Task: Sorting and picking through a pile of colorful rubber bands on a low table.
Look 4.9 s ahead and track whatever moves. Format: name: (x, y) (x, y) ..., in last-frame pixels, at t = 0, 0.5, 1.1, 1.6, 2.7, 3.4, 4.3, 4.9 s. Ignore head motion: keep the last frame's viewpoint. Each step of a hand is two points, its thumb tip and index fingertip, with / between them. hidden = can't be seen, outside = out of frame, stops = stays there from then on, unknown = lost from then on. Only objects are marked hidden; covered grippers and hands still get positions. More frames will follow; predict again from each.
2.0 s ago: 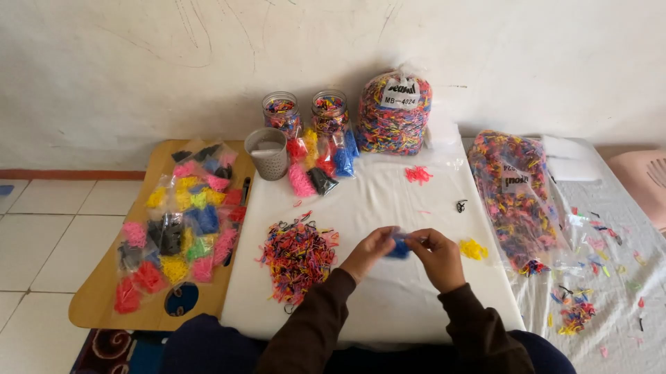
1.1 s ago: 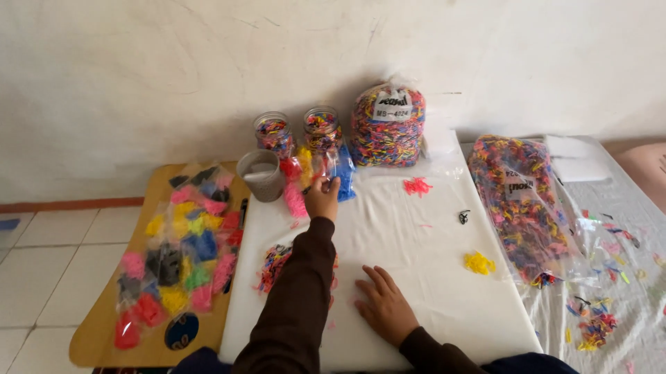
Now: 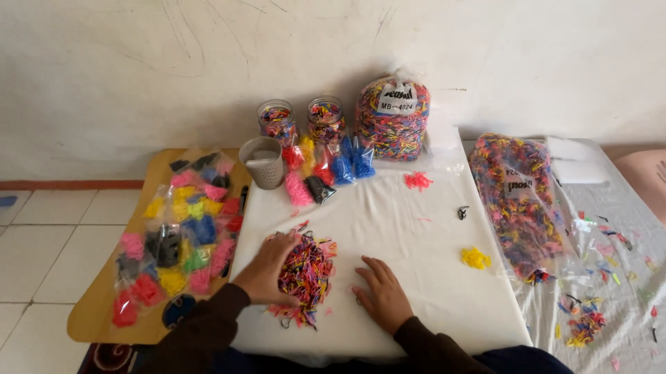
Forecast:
small bag of pink rubber bands: (298, 190) (298, 190) (298, 190) (298, 190) (287, 197) (281, 166) (278, 175) (278, 175)
small bag of black rubber bands: (318, 189) (318, 189) (318, 189) (318, 189) (318, 189) (318, 189) (310, 190) (297, 181)
pile of multicolored rubber bands: (305, 273) (360, 275) (342, 276) (363, 278) (351, 274) stops
left hand: (301, 305)/(297, 238) (376, 291)/(373, 246) (306, 239)/(285, 215) (374, 269)/(364, 240) (304, 201)/(286, 196) (277, 191)/(279, 166) (305, 192)/(298, 190) (290, 197)/(282, 180)
right hand: (355, 290)/(358, 270) (373, 276)/(374, 259) (363, 281)/(361, 269) (376, 274)/(377, 258) (374, 271)/(373, 257) stops

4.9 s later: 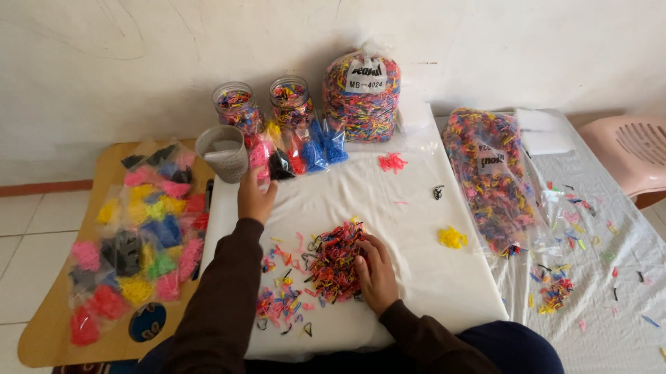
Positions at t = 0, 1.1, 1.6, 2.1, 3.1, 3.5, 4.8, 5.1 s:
pile of multicolored rubber bands: (337, 262) (343, 263) (338, 267) (335, 268) (327, 268) (325, 267) (331, 261) (321, 259)
left hand: (274, 185)/(264, 167) (338, 264)/(339, 237) (336, 272)/(328, 248) (357, 280)/(351, 240) (307, 336)/(300, 322) (308, 343)/(308, 323) (334, 291)/(327, 262) (276, 253)/(255, 233)
right hand: (358, 257)/(358, 243) (347, 273)/(344, 263) (355, 269)/(355, 260) (358, 262)/(363, 242) (332, 312)/(327, 305) (345, 285)/(342, 272) (354, 278)/(351, 270) (348, 286)/(350, 259)

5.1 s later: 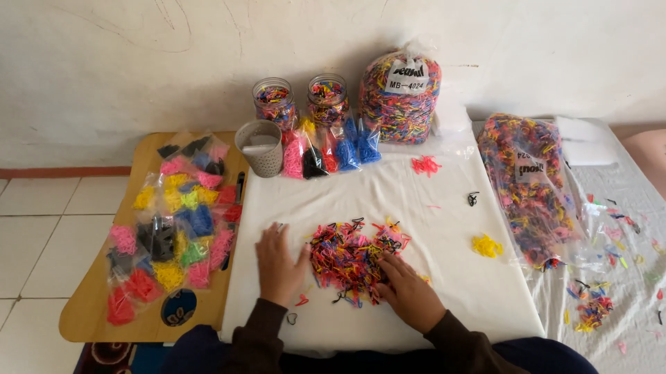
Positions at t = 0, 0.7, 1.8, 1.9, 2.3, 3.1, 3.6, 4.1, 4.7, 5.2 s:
pile of multicolored rubber bands: (353, 259) (364, 256) (360, 253) (360, 254) (362, 259) (362, 275) (372, 288) stops
left hand: (309, 249)/(289, 227) (355, 273)/(341, 241) (364, 288)/(357, 254) (364, 289)/(357, 255) (362, 287)/(358, 254) (346, 267)/(358, 259) (349, 272)/(355, 260) (354, 280)/(355, 268) (347, 272)/(351, 264) (353, 272)/(359, 265)
right hand: (380, 287)/(382, 260) (377, 287)/(382, 253) (365, 294)/(370, 260) (365, 295)/(370, 261) (364, 294)/(369, 261) (375, 292)/(375, 285) (407, 283)/(407, 278) (404, 274)/(402, 270) (385, 273)/(387, 267) (384, 274)/(385, 268)

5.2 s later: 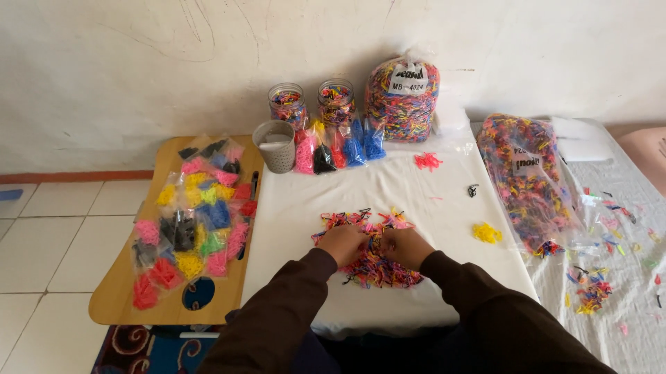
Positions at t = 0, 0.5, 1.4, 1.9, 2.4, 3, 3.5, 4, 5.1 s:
small bunch of red rubber bands: hidden hidden hidden (375, 231) (430, 215) (446, 221) stops
left hand: (357, 252)/(362, 246) (355, 255)/(361, 243) (354, 250)/(356, 247) (368, 236)/(371, 235) (363, 240)/(364, 234) (350, 241)/(353, 238) (349, 240)/(351, 238) (340, 236)/(342, 230) (370, 238)/(364, 229)
right hand: (385, 254)/(386, 250) (385, 249)/(380, 245) (388, 247)/(382, 248) (373, 239)/(374, 233) (429, 219)/(429, 214) (459, 218)/(450, 213) (450, 216)/(442, 196) (409, 222)/(392, 215) (376, 233)/(371, 225)

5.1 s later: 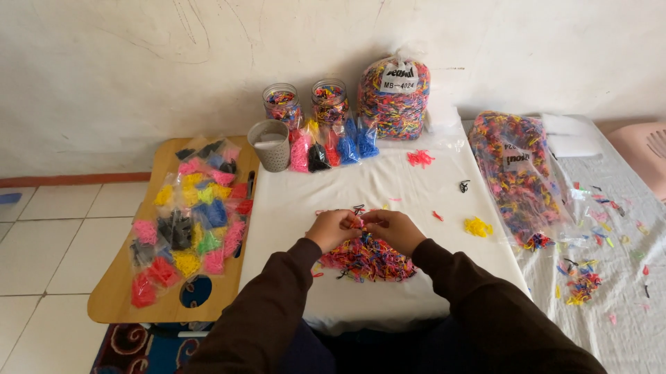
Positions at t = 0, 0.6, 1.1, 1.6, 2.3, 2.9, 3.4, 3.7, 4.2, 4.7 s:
left hand: (363, 234)/(358, 225) (368, 230)/(366, 218) (358, 221)/(362, 212) (362, 224)/(366, 216) (362, 226)/(367, 217) (362, 223)/(366, 213) (369, 223)/(365, 217) (358, 215)/(360, 213) (339, 197)/(357, 208) (356, 207)/(369, 216)
right hand: (369, 228)/(364, 220) (370, 228)/(371, 219) (366, 229)/(370, 220) (372, 224)/(373, 223) (369, 232)/(371, 226) (376, 221)/(373, 218) (372, 220)/(373, 217) (423, 208)/(426, 207) (438, 209)/(436, 203) (371, 226)/(369, 213)

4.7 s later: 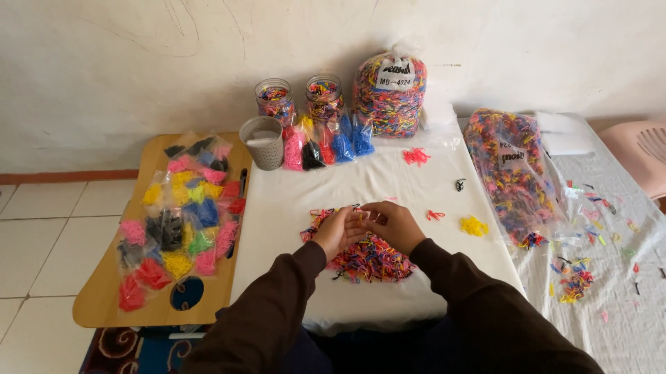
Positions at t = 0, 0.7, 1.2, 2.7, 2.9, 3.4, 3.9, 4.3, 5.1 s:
left hand: (351, 206)/(364, 215) (356, 212)/(364, 212) (347, 201)/(359, 213) (312, 245)/(313, 240) (324, 252)/(323, 243) (346, 224)/(343, 220) (363, 223)/(357, 215) (355, 217)/(356, 210) (366, 226)/(364, 215)
right hand: (366, 225)/(364, 212) (365, 225)/(369, 213) (355, 234)/(357, 225) (408, 215)/(406, 210) (382, 229)/(378, 224) (361, 223)/(360, 214) (360, 215)/(363, 213) (365, 210)/(365, 209) (363, 218)/(367, 210)

